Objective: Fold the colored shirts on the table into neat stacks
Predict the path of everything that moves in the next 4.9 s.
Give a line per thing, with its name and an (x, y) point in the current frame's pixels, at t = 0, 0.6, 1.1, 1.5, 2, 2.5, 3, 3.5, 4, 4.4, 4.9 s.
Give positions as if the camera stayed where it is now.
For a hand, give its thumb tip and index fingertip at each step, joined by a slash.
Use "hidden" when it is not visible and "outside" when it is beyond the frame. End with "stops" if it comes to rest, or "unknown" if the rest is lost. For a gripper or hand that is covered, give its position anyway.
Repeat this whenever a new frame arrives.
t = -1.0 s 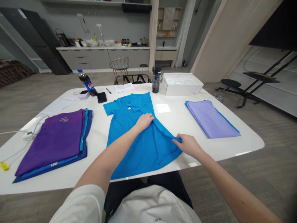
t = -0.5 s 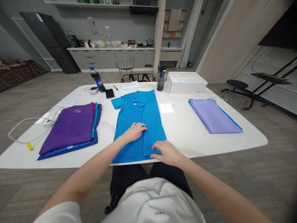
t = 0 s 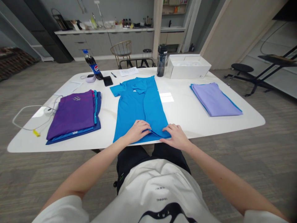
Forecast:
bright blue T-shirt: (141, 107) (141, 107) (141, 110) (142, 113) (142, 113) (142, 110) (140, 109) (142, 104) (144, 108) (146, 104) (147, 107)
left hand: (150, 131)/(151, 131) (150, 139)/(148, 140) (153, 134)/(149, 135) (134, 91)/(134, 90) (116, 87)/(113, 86) (113, 86)/(112, 87) (111, 87)/(110, 88) (135, 66)/(137, 70) (135, 81)/(134, 82) (137, 74)/(136, 76) (143, 85)/(142, 83)
right hand: (161, 138)/(163, 132) (170, 137)/(168, 137) (164, 127)/(166, 128) (152, 92)/(152, 94) (140, 86)/(140, 84) (134, 83)/(135, 84) (124, 83)/(123, 83) (136, 73)/(136, 74) (147, 85)/(149, 86) (151, 76)/(153, 78) (149, 83)/(149, 82)

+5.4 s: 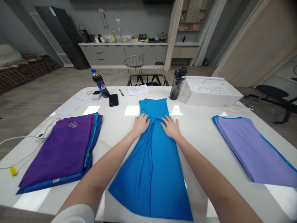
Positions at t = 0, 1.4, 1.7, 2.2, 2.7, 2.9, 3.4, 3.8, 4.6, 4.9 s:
bright blue T-shirt: (155, 146) (157, 151) (158, 151) (157, 152) (158, 153) (158, 153) (159, 158) (161, 154) (159, 123) (156, 119)
left hand: (149, 119)/(149, 116) (156, 210)/(159, 209) (167, 212)/(167, 203) (151, 200)/(157, 186) (145, 199)/(154, 192) (137, 203)/(150, 200) (139, 213)/(148, 212) (145, 171)/(149, 168) (145, 103)/(145, 103) (146, 100)/(145, 101)
right hand: (162, 123)/(161, 118) (160, 156)/(156, 154) (162, 163)/(158, 160) (166, 190)/(159, 180) (173, 201)/(164, 193) (182, 204)/(171, 198) (192, 212)/(186, 212) (190, 175)/(186, 172) (173, 106)/(173, 108) (164, 101)/(166, 103)

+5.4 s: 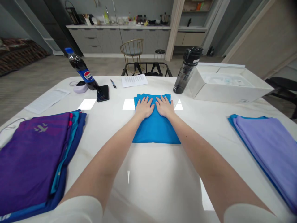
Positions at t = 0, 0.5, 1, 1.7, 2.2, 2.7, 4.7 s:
bright blue T-shirt: (155, 120) (155, 120) (155, 120) (156, 127) (161, 184) (157, 163) (290, 163)
left hand: (154, 105)/(152, 100) (156, 116)/(155, 112) (154, 133)/(151, 122) (132, 148)/(139, 144) outside/(135, 221) (142, 127)/(136, 122) unknown
right hand: (156, 102)/(156, 98) (161, 113)/(159, 107) (157, 131)/(159, 120) (178, 147)/(178, 145) (192, 217)/outside (173, 129)/(179, 127) outside

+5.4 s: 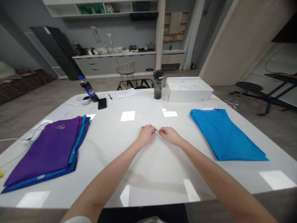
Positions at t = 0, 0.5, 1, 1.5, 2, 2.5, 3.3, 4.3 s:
purple jersey with pink striped sleeve: (49, 147) (48, 148) (31, 151) (138, 141) (147, 143) (149, 149) (143, 143) (145, 144)
left hand: (154, 132)/(156, 131) (57, 135)/(55, 130) (60, 134)/(63, 133) (146, 146)/(148, 145) (148, 124)/(146, 118) (155, 125)/(153, 119) (134, 110)/(135, 112) (128, 116)/(125, 112)
right hand: (160, 132)/(159, 133) (99, 138)/(99, 138) (88, 137)/(88, 135) (149, 128)/(149, 127) (155, 155)/(157, 157) (159, 124)/(160, 126) (154, 118)/(155, 118) (139, 124)/(139, 120)

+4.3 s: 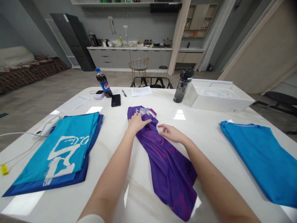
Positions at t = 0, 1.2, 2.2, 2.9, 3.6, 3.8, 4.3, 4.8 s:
purple jersey with pink striped sleeve: (165, 158) (157, 148) (162, 137) (163, 137) (164, 131) (164, 131) (163, 132) (152, 148)
left hand: (146, 121)/(142, 115) (131, 121)/(129, 115) (140, 126)/(132, 116) (143, 115)/(137, 110) (147, 110)/(148, 108) (163, 129)/(163, 125) (159, 144)/(165, 141) (125, 204)/(130, 204)
right hand: (160, 132)/(159, 127) (140, 121)/(146, 117) (212, 123)/(214, 126) (172, 117)/(175, 112) (174, 113)/(175, 110) (171, 124)/(171, 120) (180, 149)/(182, 149) (170, 186)/(167, 175)

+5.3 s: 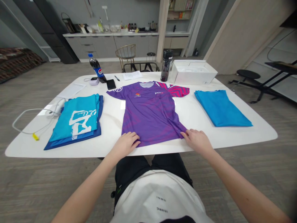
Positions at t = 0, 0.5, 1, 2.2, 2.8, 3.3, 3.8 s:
purple jersey with pink striped sleeve: (151, 113) (153, 114) (154, 117) (150, 124) (150, 121) (154, 126) (153, 119)
left hand: (139, 140)/(139, 140) (133, 144)/(132, 141) (144, 144)/(143, 144) (137, 98)/(136, 95) (129, 96)/(126, 93) (129, 92)/(125, 90) (131, 88)/(128, 87)
right hand: (181, 132)/(186, 135) (192, 131)/(190, 128) (185, 142)/(185, 143) (154, 101)/(154, 100) (149, 98)/(149, 96) (178, 91)/(182, 90) (173, 86)/(175, 85)

